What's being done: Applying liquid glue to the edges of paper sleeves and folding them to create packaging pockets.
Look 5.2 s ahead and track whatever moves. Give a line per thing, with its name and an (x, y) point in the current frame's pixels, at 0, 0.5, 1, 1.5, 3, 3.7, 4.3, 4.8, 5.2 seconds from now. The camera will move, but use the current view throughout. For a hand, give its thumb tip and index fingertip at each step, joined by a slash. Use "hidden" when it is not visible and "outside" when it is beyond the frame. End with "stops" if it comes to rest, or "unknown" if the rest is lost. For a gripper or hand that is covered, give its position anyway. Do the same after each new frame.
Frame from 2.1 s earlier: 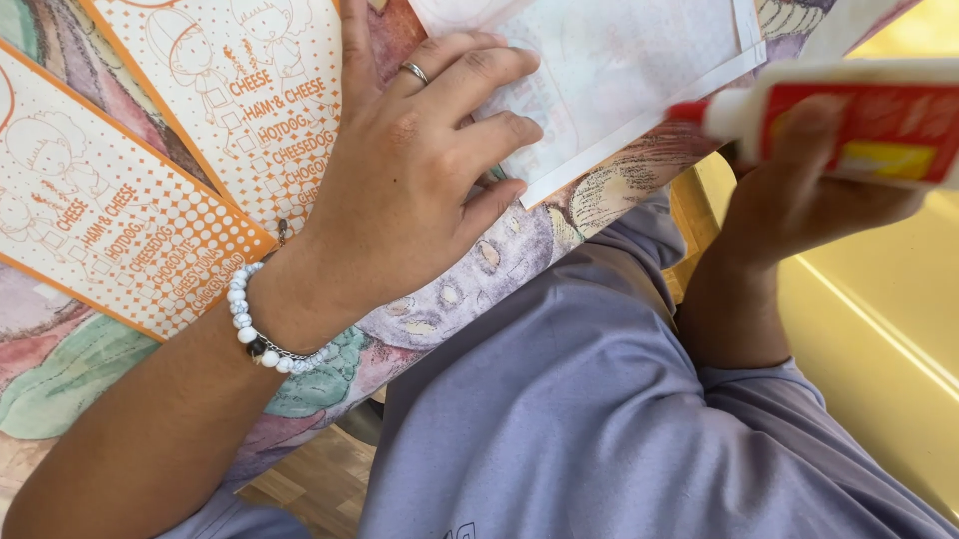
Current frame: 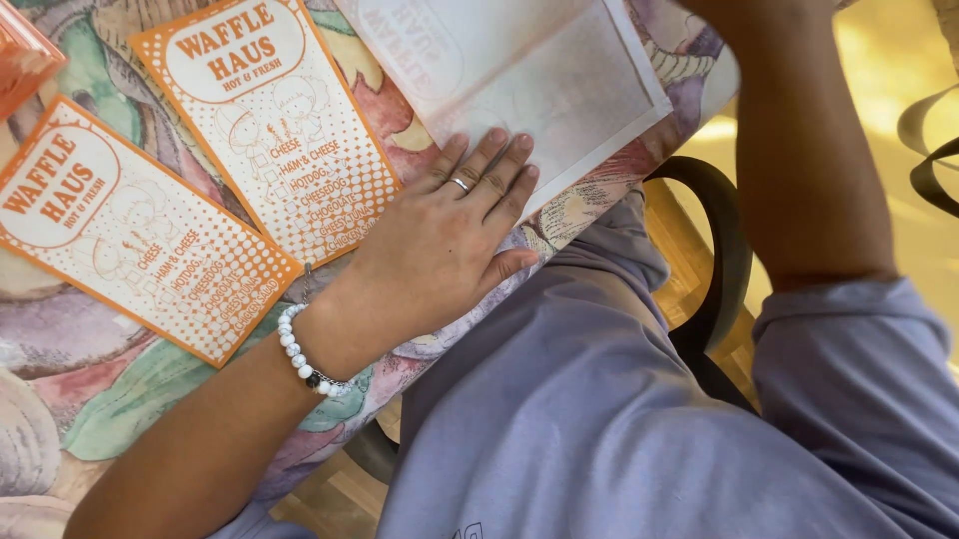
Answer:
orange and white Waffle Haus paper sleeve: (509, 82) (524, 76) (564, 105) (584, 134) (740, 92) (712, 87) (698, 81) (661, 68) (637, 46)
left hand: (541, 257)/(533, 170) (548, 259)/(546, 168) (606, 291)/(548, 249) (521, 126)/(506, 74) (734, 61)/(720, 8) (715, 25)/outside outside outside outside

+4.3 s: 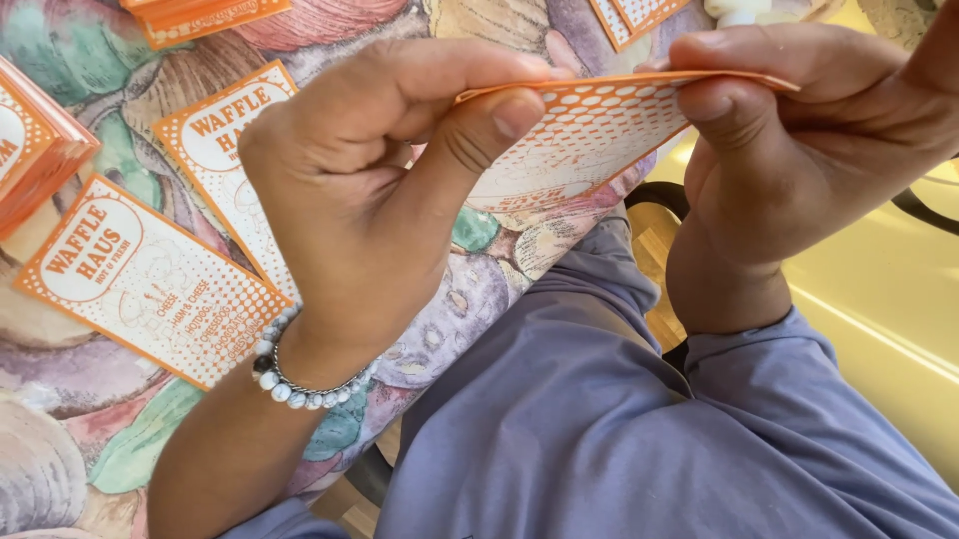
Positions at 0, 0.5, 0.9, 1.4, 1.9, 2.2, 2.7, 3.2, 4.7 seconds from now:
orange and white Waffle Haus paper sleeve: (584, 138) (546, 131) (525, 114) (522, 86) (611, 107) (601, 102) (597, 102) stops
left hand: (529, 90)/(526, 71) (491, 54)/(493, 45) (502, 56)/(472, 66) outside (514, 51)/(484, 44) (485, 31)/(456, 41) (489, 29)/(462, 35) (492, 43)/(467, 57) (489, 52)/(468, 65)
right hand: (719, 61)/outside (618, 41)/(673, 4) (547, 8)/(584, 52) (561, 146)/outside (729, 126)/outside (732, 82)/outside (753, 41)/outside (765, 28)/outside (751, 10)/(785, 1)

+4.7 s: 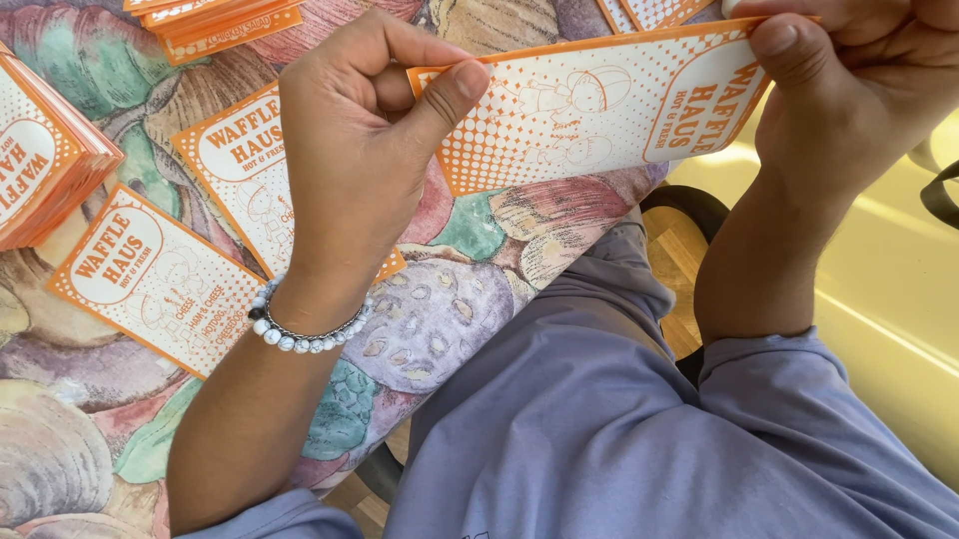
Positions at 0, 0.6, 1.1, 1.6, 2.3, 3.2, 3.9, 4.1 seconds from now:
orange and white Waffle Haus paper sleeve: (592, 108) (581, 104) (583, 106) (509, 153) (473, 143) (448, 165) (528, 167) (547, 143)
left hand: (485, 60)/(464, 73) (478, 58)/(454, 71) (484, 78)/(463, 97) (526, 291)/(515, 204) (529, 329)/(494, 226) (505, 347)/(472, 237) (570, 402)/(543, 284) (416, 302)/(378, 243)
right hand: (765, 9)/outside (737, 6)/(776, 32) outside/(754, 21) (541, 96)/(539, 76) (556, 100)/(539, 93) (571, 82)/(527, 102) (617, 199)/(721, 107) unknown

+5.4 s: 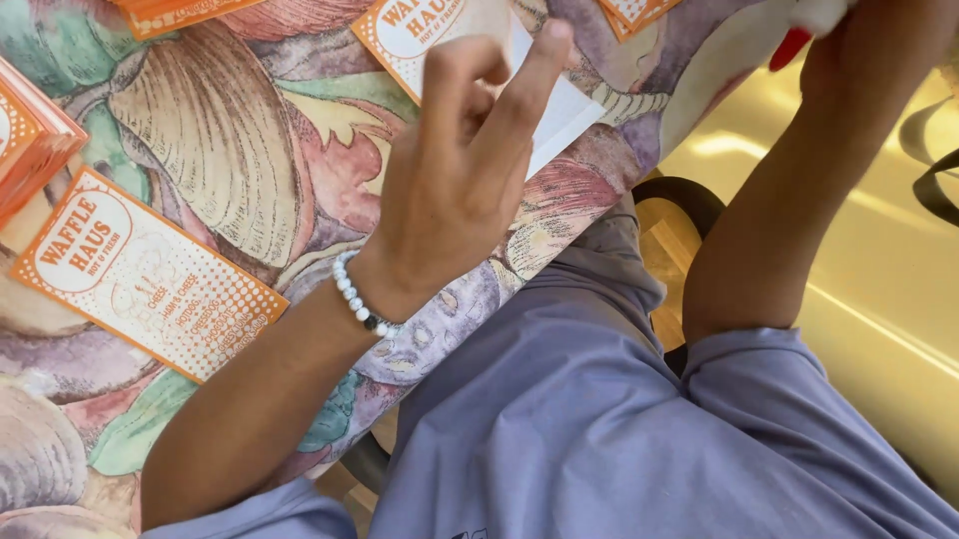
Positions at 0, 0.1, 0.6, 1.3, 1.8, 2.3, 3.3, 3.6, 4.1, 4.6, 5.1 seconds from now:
white glue bottle with red nozzle: (817, 18) (757, 72) (523, 246) (774, 85) (584, 194) (545, 199) (555, 208) (525, 241) (551, 222) (573, 209) (622, 163)
orange and white Waffle Haus paper sleeve: (479, 67) (456, 81) (420, 119) (437, 129) (423, 140) (425, 144) (445, 155) (455, 160) (454, 158) (458, 158) (450, 165)
left hand: (491, 97)/(557, 39) (475, 98)/(504, 60) (430, 221)/(426, 146) (449, 240)/(452, 164) (431, 243)/(450, 181) (436, 250)/(450, 185) (436, 247)/(450, 181) stops
right hand: (775, 22)/outside (745, 54)/(776, 24) (505, 297)/(466, 213) (788, 108)/(737, 76) (539, 211)/(582, 162) (498, 220)/(541, 179) (525, 194)/(568, 180) (493, 231)/(536, 197) (517, 205)/(554, 182) (543, 179)/(582, 171) (594, 141)/(652, 140)

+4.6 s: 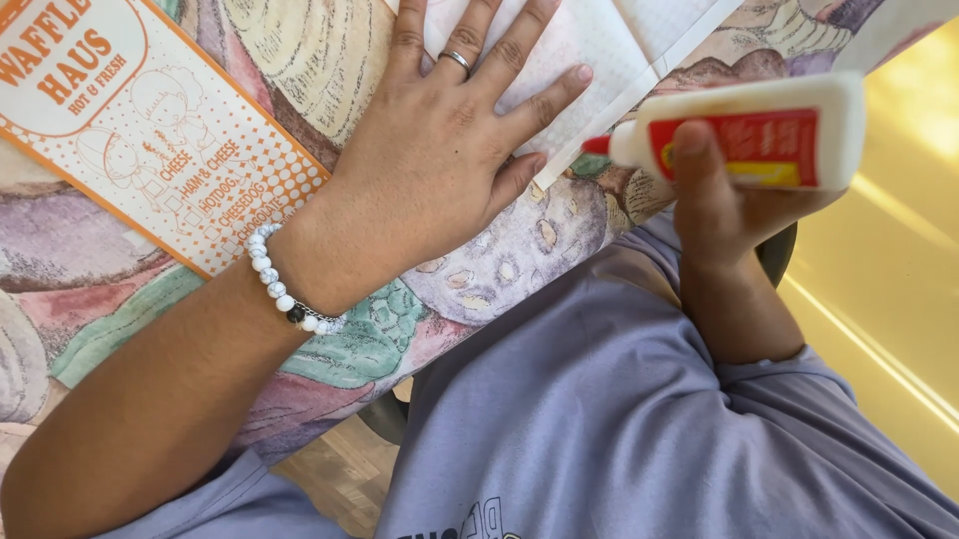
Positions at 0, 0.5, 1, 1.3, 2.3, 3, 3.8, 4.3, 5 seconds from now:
white glue bottle with red nozzle: (734, 139) (809, 93) (824, 81) (750, 141) (859, 101) (902, 60) (732, 127) (701, 152) (833, 42)
orange and white Waffle Haus paper sleeve: (599, 45) (585, 52) (591, 52) (598, 55) (523, 76) (621, 24) (611, 34) (607, 32) (602, 40)
left hand: (549, 158)/(588, 69) (550, 161)/(589, 64) (548, 160)/(582, 56) (551, 158)/(581, 57) (510, 127)/(570, 64) (534, 106)/(612, 5) (560, 139)/(599, 57) (554, 139)/(591, 59) (555, 140)/(591, 59)
right hand: (709, 93)/(753, 93) (776, 59)/(857, 69) (783, 55)/(892, 61) (711, 106)/(731, 101) (891, 74)/(932, 76) (932, 33)/(934, 28) (680, 111)/(739, 81) (663, 128)/(711, 101) (828, 16)/(897, 14)

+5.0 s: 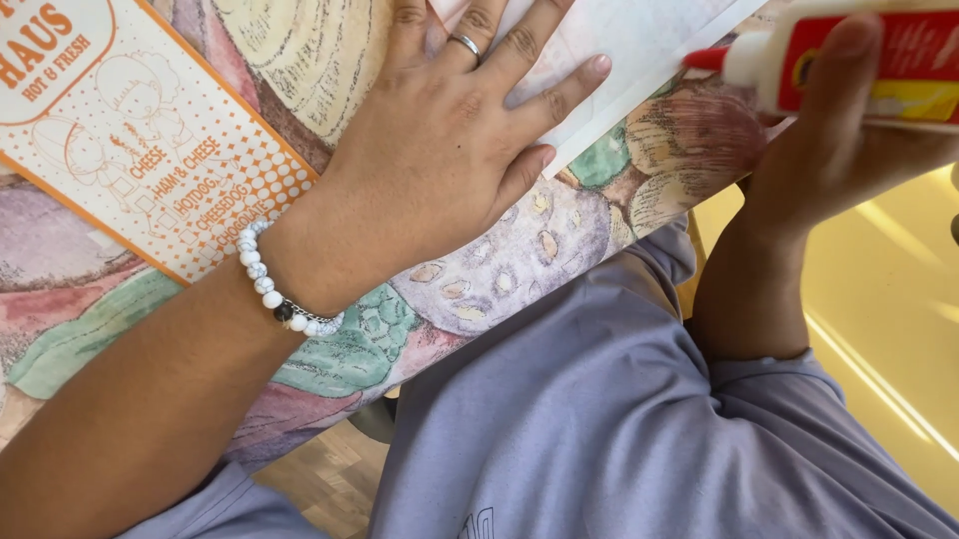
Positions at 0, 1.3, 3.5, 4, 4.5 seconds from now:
white glue bottle with red nozzle: (854, 63) (904, 26) hidden hidden hidden
orange and white Waffle Haus paper sleeve: (614, 45) (611, 34) outside (621, 6) (622, 115)
left hand: (558, 149)/(602, 64) (557, 146)/(607, 60) (593, 138)/(579, 147) (541, 175)/(556, 143) (538, 225)/(551, 196)
right hand: (852, 34)/(924, 39) outside/(925, 42) unknown

